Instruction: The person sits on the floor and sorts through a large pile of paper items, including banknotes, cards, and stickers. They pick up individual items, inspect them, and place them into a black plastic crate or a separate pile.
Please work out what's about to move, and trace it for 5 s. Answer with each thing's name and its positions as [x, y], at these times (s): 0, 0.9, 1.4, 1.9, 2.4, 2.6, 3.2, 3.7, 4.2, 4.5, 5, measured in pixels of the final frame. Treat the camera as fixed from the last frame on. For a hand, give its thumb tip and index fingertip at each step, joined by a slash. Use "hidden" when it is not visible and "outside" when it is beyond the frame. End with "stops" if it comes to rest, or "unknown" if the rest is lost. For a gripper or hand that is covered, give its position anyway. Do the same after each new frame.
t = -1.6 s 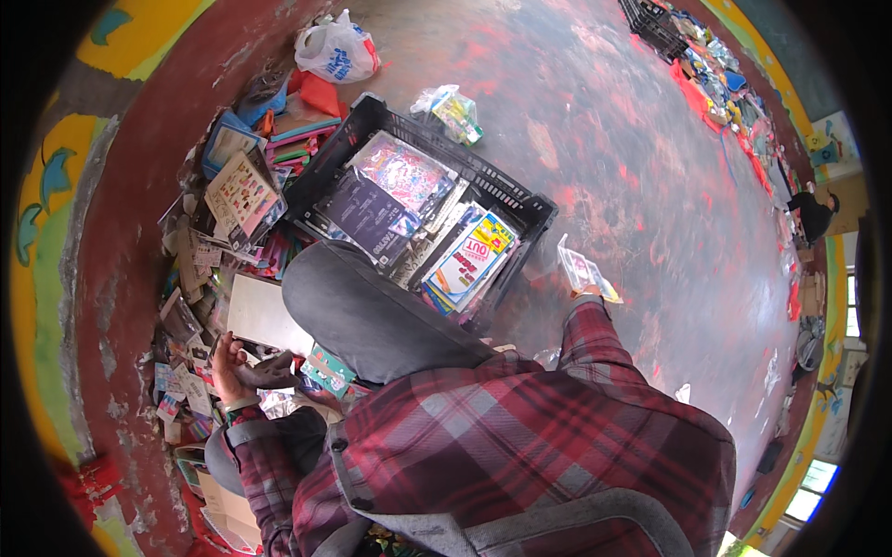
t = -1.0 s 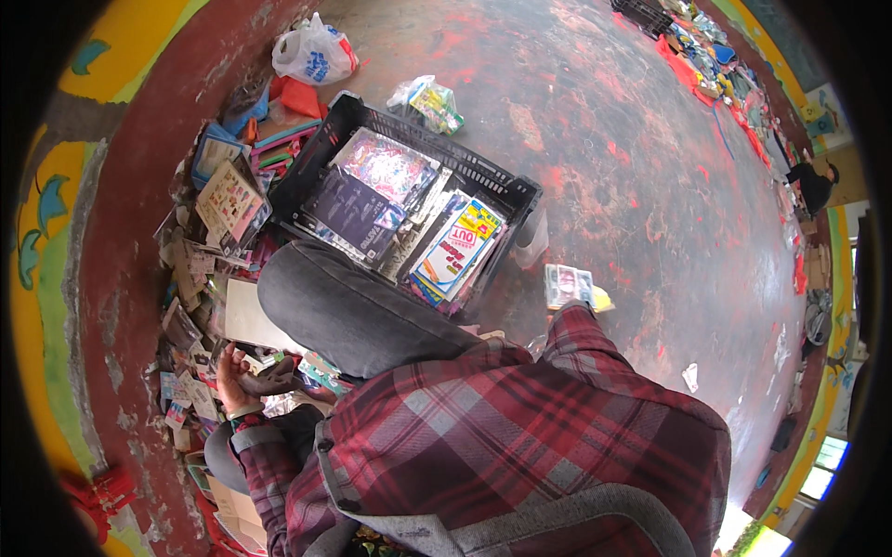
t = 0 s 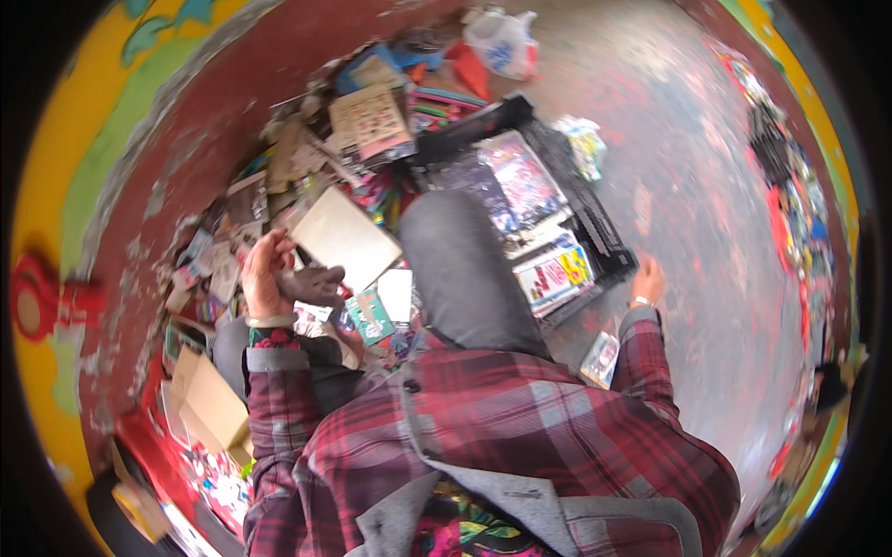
tattoo sticker sheet in clear sleeve: [344, 240] [344, 240] [348, 240] [349, 245] [257, 227] [268, 210] [233, 239] [260, 235] [287, 236] [296, 222] [308, 226]
gray-purple cleaning rag: [312, 285] [344, 284] [328, 257] [312, 230] [297, 203] [302, 201] [319, 196] [334, 191] [345, 166] [369, 153] [392, 157]
left hand: [266, 238]/[280, 232] [173, 489]/[190, 485] [130, 349]/[127, 338] [136, 351]/[132, 337] [192, 281]/[201, 267] [212, 266]/[231, 253] [190, 268]/[183, 242] [208, 261]/[204, 231] [243, 263]/[245, 227] [256, 266]/[259, 230] [256, 260]/[266, 232]
right hand: [646, 268]/[650, 258] [347, 297]/[339, 290] [347, 186]/[342, 182] [345, 196]/[343, 195] [285, 181]/[282, 179] [303, 188]/[287, 185] [319, 233]/[301, 232] [318, 149]/[305, 118] [324, 136]/[320, 127] [339, 99]/[337, 107] [349, 99]/[342, 107]

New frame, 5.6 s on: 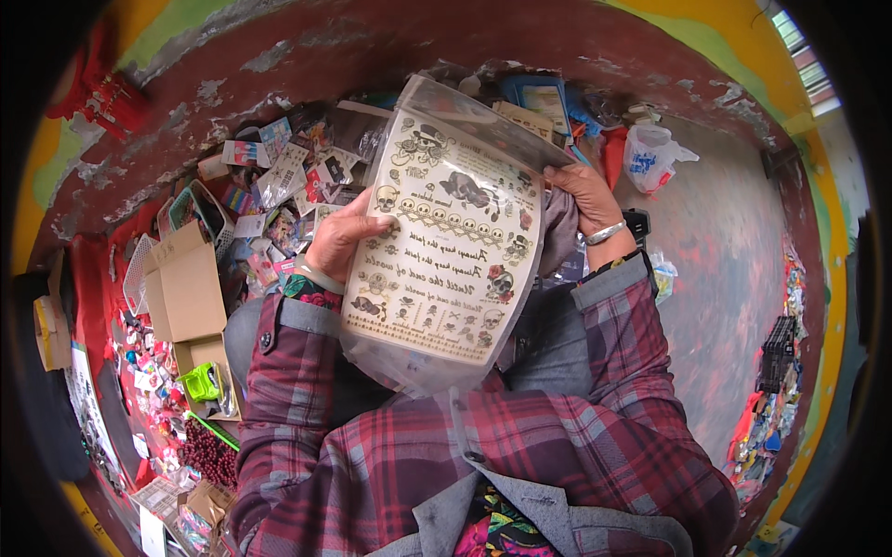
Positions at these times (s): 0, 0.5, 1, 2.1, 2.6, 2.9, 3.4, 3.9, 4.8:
tattoo sticker sheet in clear sleeve: [445, 237] [466, 237] [453, 248] [448, 246] [450, 229] [451, 234] [429, 215] [419, 195] [412, 200]
gray-purple cleaning rag: [557, 227] [568, 236] [551, 231] [445, 128] [460, 118] [461, 118] [467, 112] [394, 136] [492, 152]
left hand: [388, 221]/[403, 184] [390, 229]/[427, 199] [396, 196]/[427, 203] [423, 209]/[443, 202] [430, 229]/[449, 207] [424, 230]/[444, 203] [390, 205]/[413, 184] [339, 166]/[382, 145] [309, 157]/[354, 133]
right hand: [553, 168]/[542, 169] [548, 162]/[534, 167] [525, 160]/[521, 166] [442, 153]/[447, 127] [479, 129]/[482, 116] [478, 131]/[478, 123] [472, 141]/[472, 121] [408, 192]/[406, 159] [492, 139]/[481, 139]

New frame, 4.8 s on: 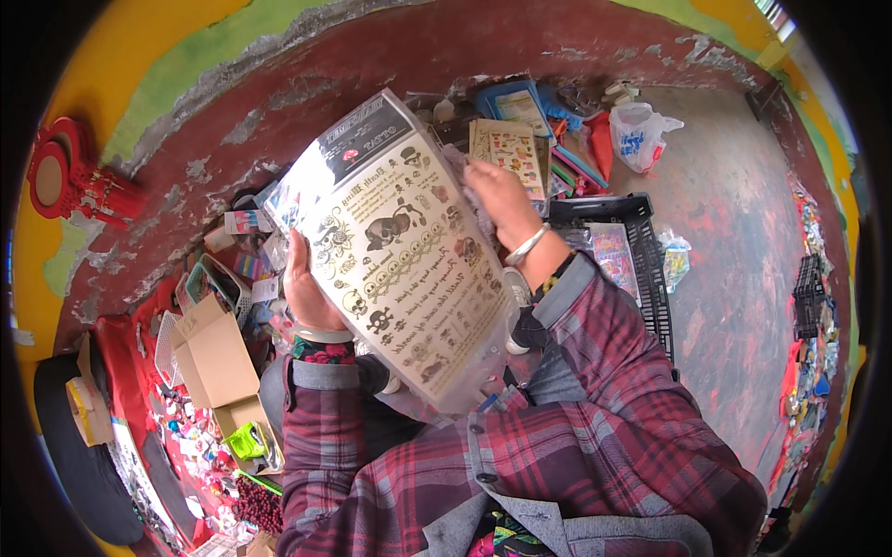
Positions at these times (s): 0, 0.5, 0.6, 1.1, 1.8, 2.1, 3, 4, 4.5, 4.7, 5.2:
tattoo sticker sheet in clear sleeve: [397, 251] [409, 265] [412, 261] [416, 254] [385, 221] [365, 228] [342, 224] [322, 221] [337, 213] [316, 212] [404, 186]
gray-purple cleaning rag: [467, 181] [498, 215] [500, 210] [501, 206] [356, 253] [417, 187] [418, 175] [372, 244] [354, 333] [426, 285] [463, 264]
left hand: [293, 232]/[328, 200] [276, 256]/[321, 214] [279, 269]/[333, 217] [359, 269]/[381, 234] [311, 234]/[348, 211] [292, 234]/[332, 200] [262, 240]/[299, 204] [248, 247]/[283, 210] [257, 243]/[294, 204] [260, 240]/[278, 211] [389, 257]/[399, 228]
right hand: [463, 169]/[455, 170] [461, 187]/[450, 183] [467, 177]/[457, 172] [469, 165]/[459, 163] [370, 318]/[349, 289] [415, 225]/[406, 200] [422, 222]/[417, 184] [398, 300]/[374, 273] [399, 368]/[376, 368] [473, 264]/[452, 264] [480, 176]/[431, 197]

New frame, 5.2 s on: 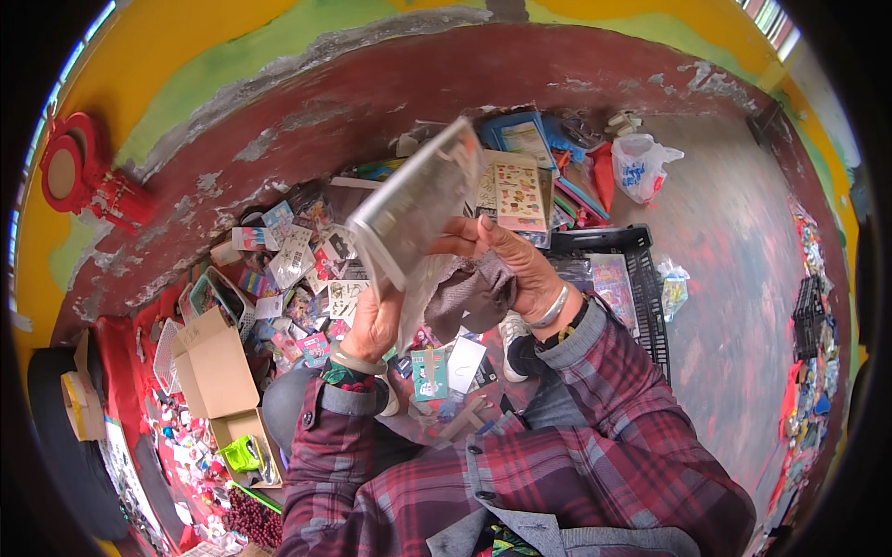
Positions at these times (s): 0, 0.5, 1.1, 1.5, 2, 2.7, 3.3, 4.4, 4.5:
tattoo sticker sheet in clear sleeve: [415, 216] [330, 335] [332, 419] [324, 419] [318, 411] [314, 417] [322, 408] [308, 411] [309, 412]
gray-purple cleaning rag: [470, 295] [504, 347] [473, 395] [458, 435] [448, 337] [350, 377] [405, 312] [310, 386] [309, 394]
left hand: [398, 284]/[409, 257] [291, 411]/[326, 368] [387, 493]/[379, 472] [390, 460]/[422, 436] [369, 440]/[396, 414] [362, 443]/[389, 415] [367, 441]/[399, 417] [401, 463]/[420, 431] [400, 462]/[417, 429]
right hand: [490, 213]/[442, 230] [457, 315]/[443, 319] [423, 379]/[417, 379] [415, 393]/[408, 391] [453, 316]/[435, 301] [397, 391]/[373, 379] [431, 309]/[418, 296] [339, 435]/[303, 422] [345, 445]/[308, 433]

